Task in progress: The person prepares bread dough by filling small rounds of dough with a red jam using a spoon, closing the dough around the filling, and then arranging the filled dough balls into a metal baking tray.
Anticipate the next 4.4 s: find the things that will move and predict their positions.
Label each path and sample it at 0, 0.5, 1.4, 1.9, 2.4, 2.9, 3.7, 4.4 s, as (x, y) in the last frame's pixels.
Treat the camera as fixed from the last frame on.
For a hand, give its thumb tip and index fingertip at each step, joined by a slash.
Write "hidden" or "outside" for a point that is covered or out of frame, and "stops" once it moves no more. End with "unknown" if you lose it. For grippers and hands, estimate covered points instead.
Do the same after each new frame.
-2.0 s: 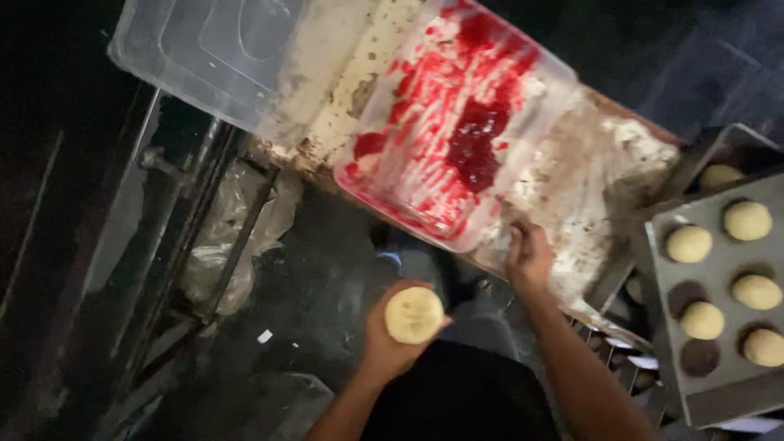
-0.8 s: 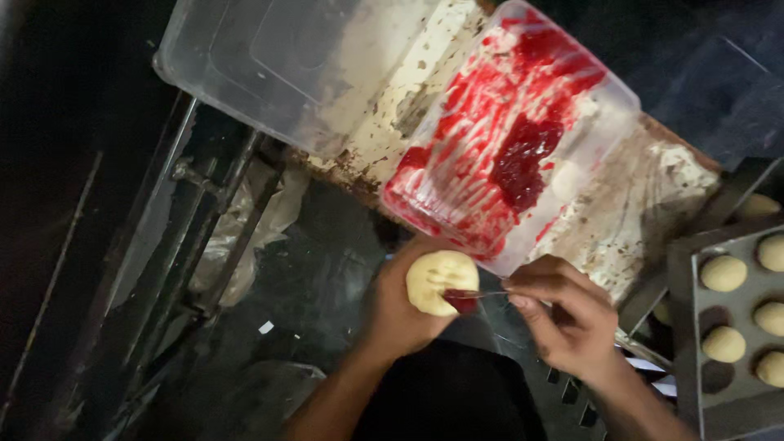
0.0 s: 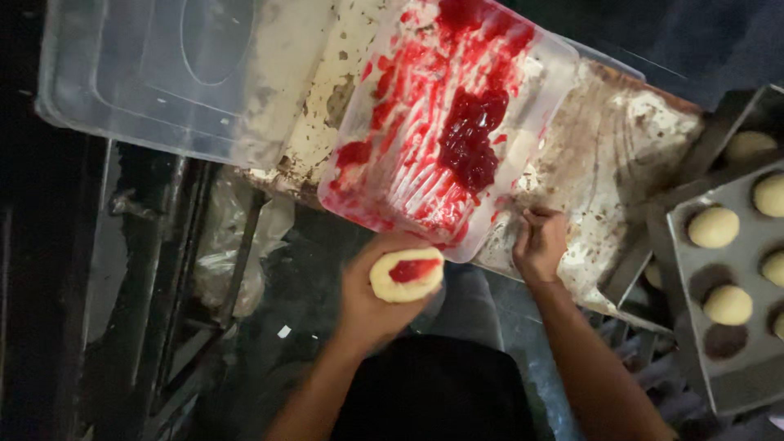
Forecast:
metal spoon: (519, 212) (600, 434) stops
pale round dough ball: (407, 274) (623, 336) outside outside outside outside hidden hidden
pale round dough ball: (728, 305) (728, 305) (728, 305) (728, 305) (728, 305) (728, 305) (728, 305) (703, 403)
left hand: (440, 286)/(426, 251) (742, 393)/(771, 356) outside outside outside outside outside outside
right hand: (522, 220)/(527, 216) outside/(755, 418) outside outside outside outside outside outside

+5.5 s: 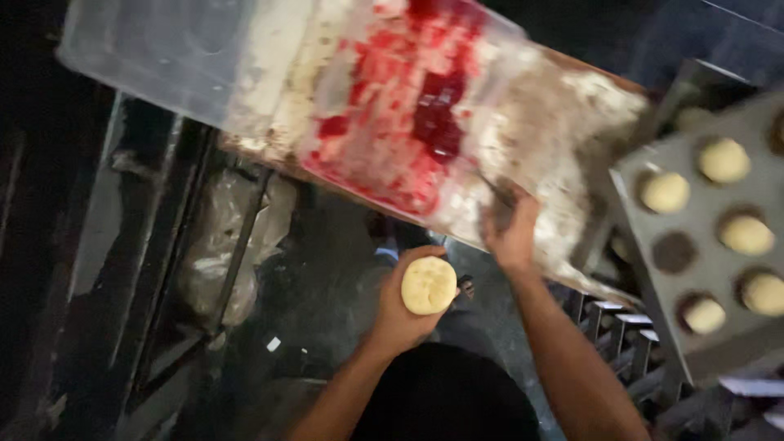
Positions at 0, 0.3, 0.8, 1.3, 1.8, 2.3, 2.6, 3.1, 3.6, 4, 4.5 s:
metal spoon: (492, 186) (417, 173) (377, 167) (366, 159) (415, 207) (437, 224) (491, 194) (487, 321) stops
pale round dough ball: (429, 285) (368, 266) (369, 236) (352, 224) (389, 222) (366, 234) (392, 243) (560, 345) outside outside hidden
left hand: (459, 294)/(440, 256) (356, 249)/(341, 220) (346, 211)/(335, 187) (334, 197)/(319, 172) (357, 194)/(345, 165) (357, 198)/(351, 172) (401, 230)/(393, 187) (677, 394)/(708, 354) outside outside outside
right hand: (493, 209)/(512, 191) (444, 190)/(434, 178) (384, 165)/(377, 159) (364, 152)/(359, 148) (408, 189)/(402, 184) (447, 208)/(443, 205) (488, 196)/(496, 186) (650, 429)/(680, 426) outside outside outside

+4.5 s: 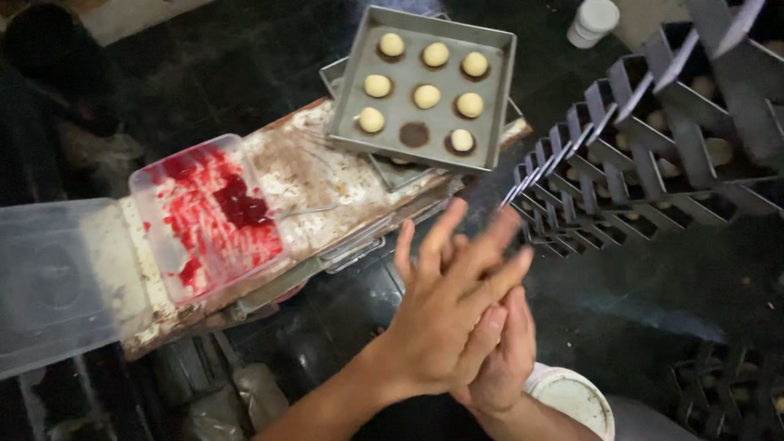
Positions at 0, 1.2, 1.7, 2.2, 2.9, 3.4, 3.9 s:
pale round dough ball: (462, 140) (462, 140) (462, 140) (531, 190) (517, 187) hidden hidden
pale round dough ball: hidden (554, 166) (525, 137) (500, 113) stops
left hand: (506, 315)/(509, 258) (559, 139)/(538, 124) (475, 167)/(466, 162) (545, 116)/(537, 106) (546, 120)/(541, 108) (541, 121)/(539, 108) (547, 118)/(528, 121)
right hand: (522, 297)/(477, 259) (574, 126)/(560, 131) (469, 104)/(468, 67) (567, 106)/(566, 81) (550, 119)/(549, 89) (539, 113)/(545, 81) (533, 95)/(545, 57)

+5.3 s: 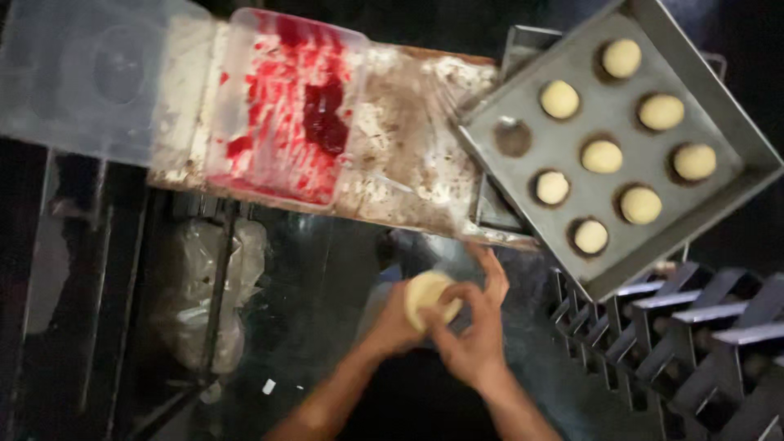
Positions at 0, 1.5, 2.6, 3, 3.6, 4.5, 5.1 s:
metal spoon: (382, 178) (208, 203) (321, 198) stops
pale round dough ball: (431, 300) (172, 213) (273, 229) (338, 303) outside outside outside
left hand: (450, 308)/(446, 287) (157, 201)/(143, 181) (259, 209)/(245, 178) (339, 314)/(346, 256) outside outside outside
right hand: (455, 286)/(465, 286) (175, 185)/(167, 178) (286, 216)/(290, 205) (322, 316)/(332, 298) outside outside outside

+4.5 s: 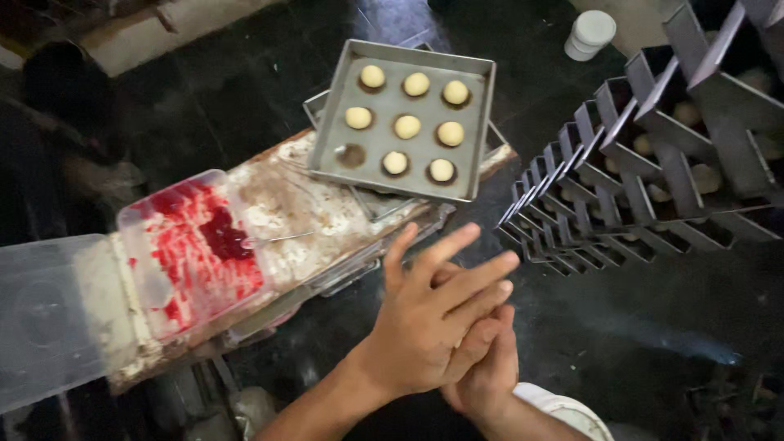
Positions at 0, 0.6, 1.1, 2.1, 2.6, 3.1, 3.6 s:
metal spoon: (278, 238) (278, 238) (278, 238) (278, 238) (278, 238) (394, 155) (337, 212)
pale round dough ball: (541, 252) (618, 243) (590, 201) (484, 105) (450, 73) stops
pale round dough ball: (358, 118) (358, 118) (358, 118) (453, 105) (516, 207) (446, 231) (363, 299)
left hand: (506, 336)/(516, 284) (686, 231)/(700, 210) (622, 154)/(599, 97) (422, 161)/(428, 170) (529, 116)/(511, 125) (455, 172)/(432, 170) (317, 265)/(293, 264)
right hand: (511, 309)/(457, 275) (686, 208)/(660, 201) (638, 145)/(616, 147) (445, 49)/(455, 38) (539, 92)/(524, 115) (416, 140)/(411, 122) (309, 198)/(296, 195)

